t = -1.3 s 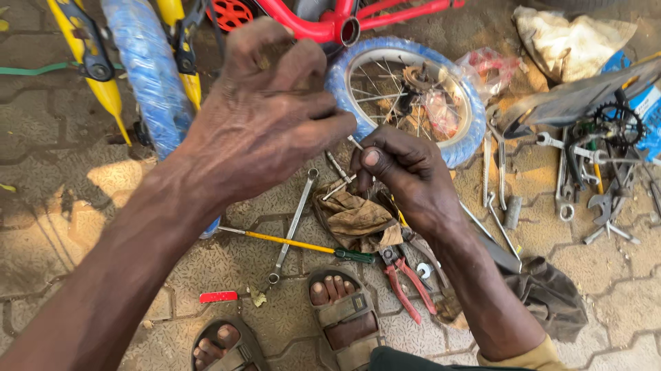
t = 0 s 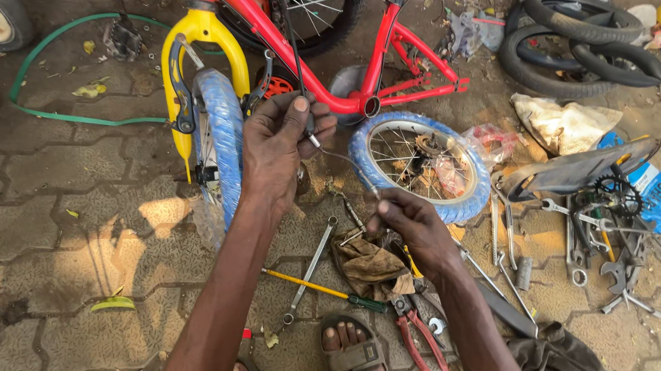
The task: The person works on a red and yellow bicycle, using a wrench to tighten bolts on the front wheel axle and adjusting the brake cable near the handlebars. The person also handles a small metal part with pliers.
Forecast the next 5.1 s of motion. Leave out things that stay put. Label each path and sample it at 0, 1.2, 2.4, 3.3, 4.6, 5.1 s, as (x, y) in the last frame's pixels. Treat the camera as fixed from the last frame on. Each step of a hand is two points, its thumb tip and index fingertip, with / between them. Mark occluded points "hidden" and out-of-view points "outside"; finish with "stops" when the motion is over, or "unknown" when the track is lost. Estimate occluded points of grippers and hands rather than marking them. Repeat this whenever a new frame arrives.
brake cable with curved metal guide: (340, 156) (316, 160) (312, 158) (308, 154) (311, 160) (324, 164)
left hand: (300, 103)/(311, 100) (301, 84)/(309, 97) (285, 78)/(296, 89) (302, 133)/(314, 137) (301, 162)/(297, 155) (331, 200)/(336, 216)
right hand: (382, 204)/(373, 195) (330, 158)/(306, 170) (338, 197)/(323, 195) (332, 147)/(308, 162) (313, 160)/(305, 167) (320, 147)/(312, 158)

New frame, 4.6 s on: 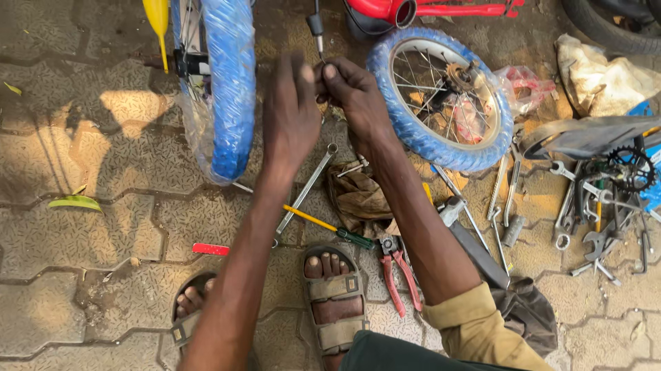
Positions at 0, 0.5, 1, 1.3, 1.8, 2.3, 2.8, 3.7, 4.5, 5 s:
brake cable with curved metal guide: (322, 66) (338, 74) (341, 69) (331, 73) (332, 69) (335, 67) (335, 73) (326, 58) (328, 52) (335, 47)
small blue-wrapped wheel with sprocket: (440, 99) (440, 99) (440, 99) (440, 99) (440, 99) (440, 99) (440, 99) (463, 91) outside (569, 1)
left hand: (310, 66)/(305, 56) (338, 124)/(339, 143) (338, 122)/(346, 139) (330, 127)/(346, 138) (330, 132)/(337, 154) (339, 136)/(345, 150) (339, 143)/(339, 141) (336, 124)/(334, 131) (340, 140)/(336, 110) (341, 130)/(343, 114)
right hand: (326, 66)/(314, 74) (338, 50)/(325, 63) (340, 45)/(324, 44) (335, 114)/(318, 111) (337, 99)/(329, 113) (346, 105)/(335, 114) (337, 72)/(334, 83) (405, 135)/(426, 85) (555, 20)/outside (342, 93)/(360, 42)

